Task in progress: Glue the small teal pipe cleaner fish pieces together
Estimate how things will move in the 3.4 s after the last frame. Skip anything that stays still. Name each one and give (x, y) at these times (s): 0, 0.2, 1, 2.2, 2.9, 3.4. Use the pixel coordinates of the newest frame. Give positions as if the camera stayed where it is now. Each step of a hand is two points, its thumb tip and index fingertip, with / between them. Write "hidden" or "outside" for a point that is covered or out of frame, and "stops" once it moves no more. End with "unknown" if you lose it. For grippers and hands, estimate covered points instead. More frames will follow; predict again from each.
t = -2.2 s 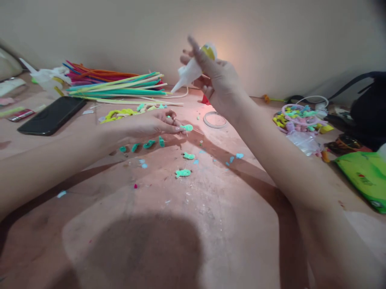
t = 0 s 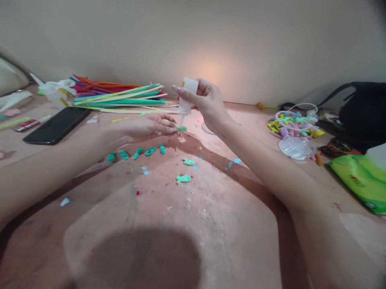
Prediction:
small glue bottle with yellow label: (187, 96) (187, 97) (190, 88) (184, 112) (188, 113) (188, 113)
teal pipe cleaner fish: (182, 129) (182, 128) (179, 126) (183, 149) (186, 150) (186, 147)
left hand: (179, 131)/(178, 130) (178, 132)/(177, 131) (177, 129)/(172, 125) (184, 154)/(176, 144) (186, 153)/(183, 150) (184, 148)/(178, 145)
right hand: (171, 86)/(185, 94) (171, 87)/(186, 94) (177, 97)/(181, 87) (179, 124)/(183, 114) (191, 127)/(193, 115) (191, 147)/(196, 149)

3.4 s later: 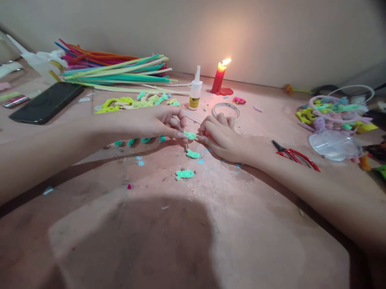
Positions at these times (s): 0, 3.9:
teal pipe cleaner fish: (190, 136) (190, 144)
right hand: (195, 136)/(202, 139) (192, 144)/(189, 138)

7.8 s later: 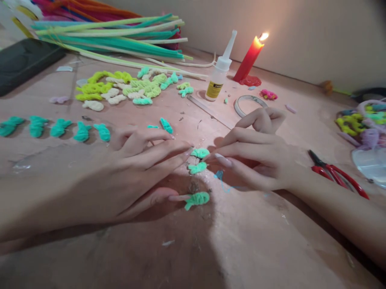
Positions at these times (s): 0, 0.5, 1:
right hand: (223, 156)/(210, 160) (221, 163)/(211, 166) (216, 174)/(211, 170)

